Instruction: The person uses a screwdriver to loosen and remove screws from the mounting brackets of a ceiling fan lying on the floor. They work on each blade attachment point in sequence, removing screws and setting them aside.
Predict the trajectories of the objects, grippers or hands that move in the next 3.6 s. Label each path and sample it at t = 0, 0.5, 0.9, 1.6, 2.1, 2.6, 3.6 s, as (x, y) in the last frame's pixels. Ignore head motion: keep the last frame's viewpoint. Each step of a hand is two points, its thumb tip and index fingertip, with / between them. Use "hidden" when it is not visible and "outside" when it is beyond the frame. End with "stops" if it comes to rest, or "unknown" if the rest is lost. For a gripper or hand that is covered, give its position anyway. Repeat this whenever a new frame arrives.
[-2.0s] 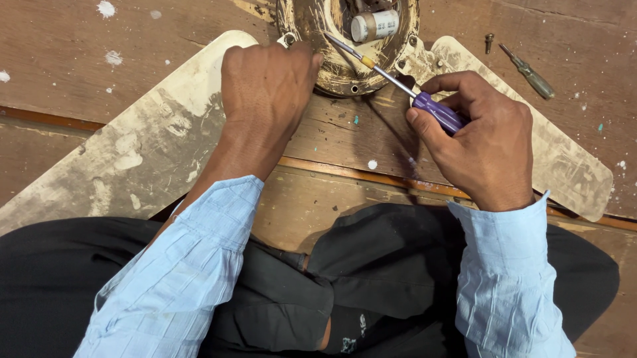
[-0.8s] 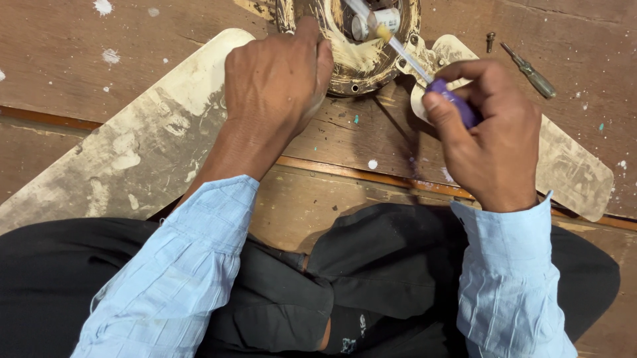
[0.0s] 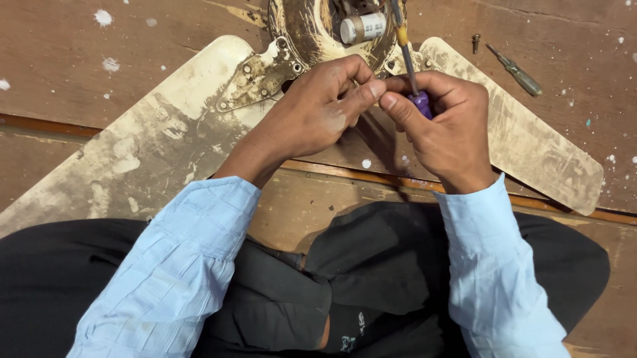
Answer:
purple-handled screwdriver: (410, 68) (492, 49) (521, 16) (404, 48) (324, 27) (315, 20) hidden
left hand: (385, 85)/(371, 98) (304, 101)/(270, 24) (296, 131)/(249, 2) (263, 117)/(247, 20) (258, 92)/(250, 22) (264, 91)/(256, 19) (264, 91)/outside
right hand: (383, 97)/(386, 85) (485, 58)/(492, 61) (512, 28)/(522, 25) (435, 75)/(432, 38) (359, 35)/(348, 5) (345, 10)/outside unknown

